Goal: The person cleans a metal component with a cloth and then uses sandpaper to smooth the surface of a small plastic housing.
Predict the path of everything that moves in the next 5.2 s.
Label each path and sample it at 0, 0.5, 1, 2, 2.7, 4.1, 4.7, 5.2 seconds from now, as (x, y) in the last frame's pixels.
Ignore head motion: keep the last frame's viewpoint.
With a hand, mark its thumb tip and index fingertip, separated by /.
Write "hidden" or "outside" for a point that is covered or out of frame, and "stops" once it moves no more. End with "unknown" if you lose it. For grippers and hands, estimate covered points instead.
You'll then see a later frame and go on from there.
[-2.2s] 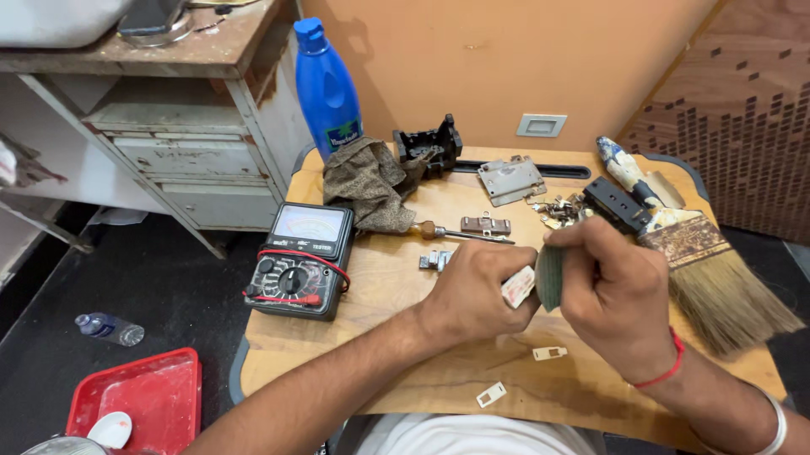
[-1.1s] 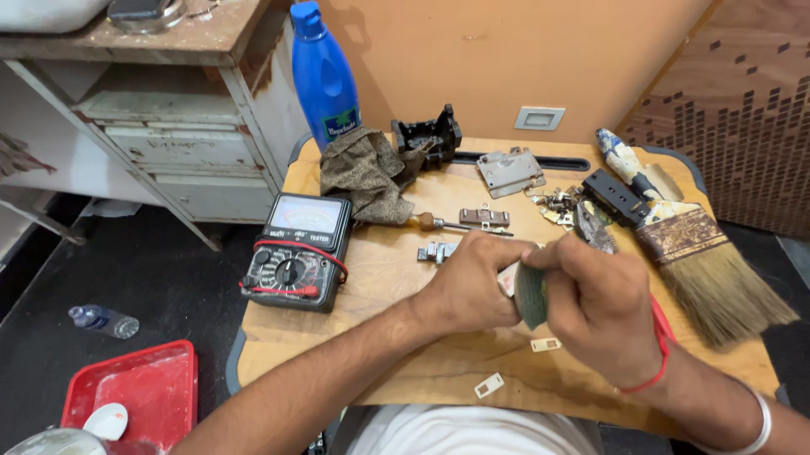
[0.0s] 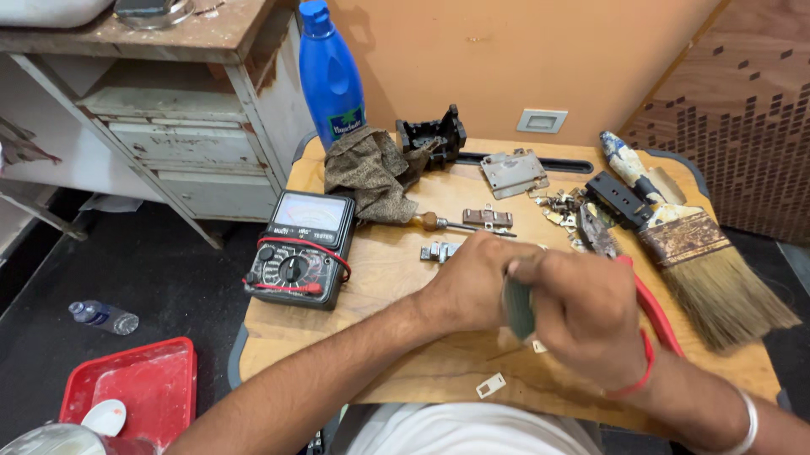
green sandpaper piece: (518, 305) (531, 286) (535, 272) (531, 267) (519, 286) (527, 294) (518, 313) (572, 211)
small pale metal block component: (509, 279) (509, 276) (512, 282) (506, 277) (499, 275) (504, 279) (505, 260) (505, 242)
left hand: (542, 300)/(544, 276) (540, 294)/(550, 271) (533, 290)/(531, 279) (532, 285)/(530, 273) (530, 291)/(528, 274) (534, 304)/(538, 280) (535, 314)/(531, 292) (532, 246)/(502, 212)
right hand: (547, 263)/(528, 259) (559, 251)/(540, 247) (557, 252)/(540, 249) (552, 251)/(531, 245) (542, 247)/(526, 249) (550, 251)/(531, 254) (548, 269)/(528, 269) (595, 190)/(589, 172)

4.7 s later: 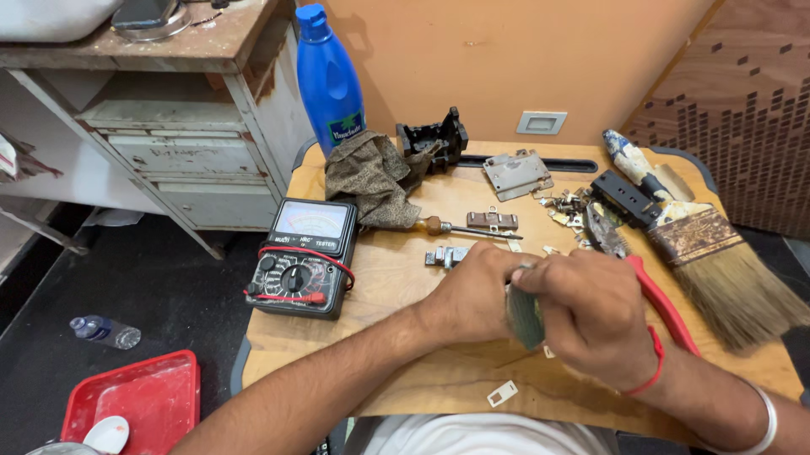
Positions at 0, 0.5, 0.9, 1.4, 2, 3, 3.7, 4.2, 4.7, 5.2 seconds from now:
green sandpaper piece: (524, 315) (575, 210) (578, 251) (541, 280) (533, 269) (524, 288) (538, 276) (533, 279) (541, 270) (540, 278)
small pale metal block component: (509, 261) (509, 243) (522, 246) (512, 269) (509, 271) (505, 270) (515, 283) (513, 278) (517, 275) (516, 282)
left hand: (542, 316)/(536, 293) (536, 246)/(505, 212) (547, 256)/(538, 230) (544, 272)/(531, 250) (535, 273)/(526, 257) (539, 268)/(533, 249) (537, 281)/(529, 265) (542, 281)/(539, 259) (539, 287)/(533, 267) (537, 286)/(526, 272)
right hand: (553, 269)/(533, 270) (598, 188)/(592, 170) (586, 215)/(567, 215) (556, 235)/(547, 227) (560, 231)/(551, 215) (545, 256)/(528, 249) (555, 242)/(536, 243) (550, 238)/(532, 235) (560, 242)/(538, 243) (560, 238)/(541, 240)

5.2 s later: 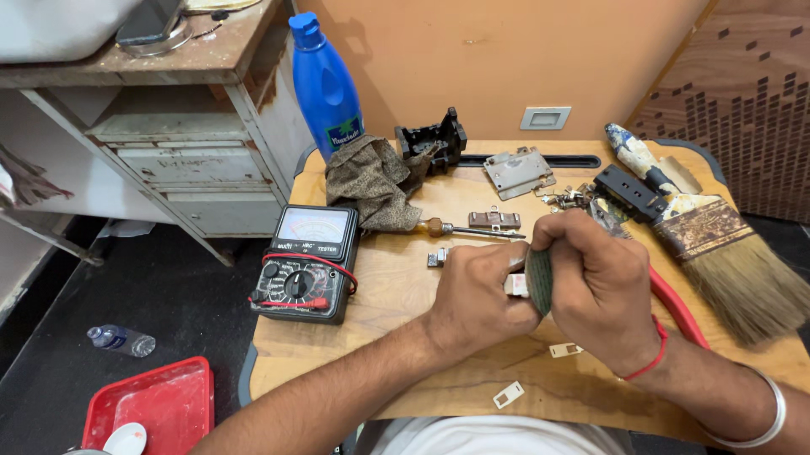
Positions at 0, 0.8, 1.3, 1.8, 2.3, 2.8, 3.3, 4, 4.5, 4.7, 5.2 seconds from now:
green sandpaper piece: (539, 279) (562, 227) (587, 232) (582, 265) (545, 271) (551, 255) (529, 263) hidden hidden hidden hidden
small pale metal block component: (516, 284) (530, 267) (548, 291) (533, 276) (514, 277) (510, 278) (516, 280) (508, 281) (516, 282) (513, 279) (508, 282)
left hand: (538, 287)/(526, 273) (559, 278)/(542, 264) (569, 316)/(544, 279) (544, 303)/(524, 267) (521, 299)/(507, 265) (518, 299)/(503, 274) (517, 300)/(502, 279) (511, 300)/(503, 277) (517, 302)/(498, 285) (515, 301)/(498, 285) (510, 300)/(501, 279)
right hand: (559, 238)/(540, 241) (579, 194)/(560, 198) (584, 197)/(567, 203) (562, 240)/(550, 230) (537, 253)/(524, 244) (540, 279)/(514, 254) (532, 263)/(517, 241) (532, 274)/(519, 249) (528, 262)/(520, 247) (528, 269)/(522, 254) (527, 273)/(521, 255)

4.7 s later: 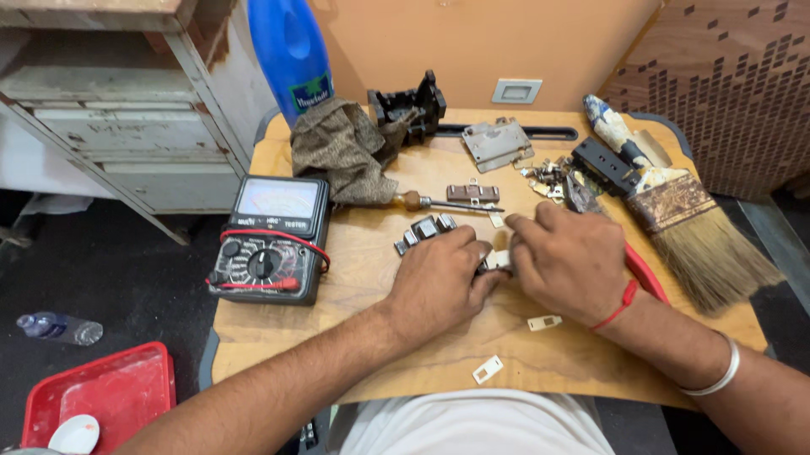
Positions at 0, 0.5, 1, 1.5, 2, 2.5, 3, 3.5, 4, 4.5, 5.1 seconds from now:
small pale metal block component: (496, 259) (491, 262) (489, 261) (482, 270) (497, 265) (498, 264) (485, 265) (484, 266) (492, 263) stops
right hand: (512, 248)/(506, 232) (511, 253)/(505, 234) (510, 245)/(507, 231) (506, 247)/(511, 243) (507, 247)/(516, 246) (510, 238)/(520, 240) (503, 256)/(510, 248) (509, 248)/(519, 247) (507, 248)/(514, 246) (511, 246)/(509, 235) (510, 244)/(512, 239)

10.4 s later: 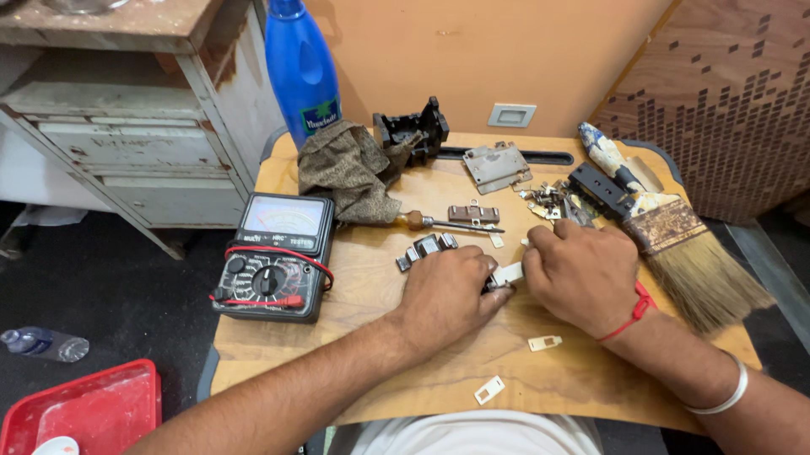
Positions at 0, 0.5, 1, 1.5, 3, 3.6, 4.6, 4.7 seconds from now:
green sandpaper piece: hidden hidden hidden hidden (510, 275) (505, 290) (504, 292) (520, 273)
right hand: (522, 252)/(531, 259) (520, 260)/(531, 263) (526, 257)/(537, 262) (525, 247)/(535, 248) (516, 248)/(534, 239) (514, 252)/(534, 245) (513, 261)/(533, 248) (517, 250)/(534, 238)

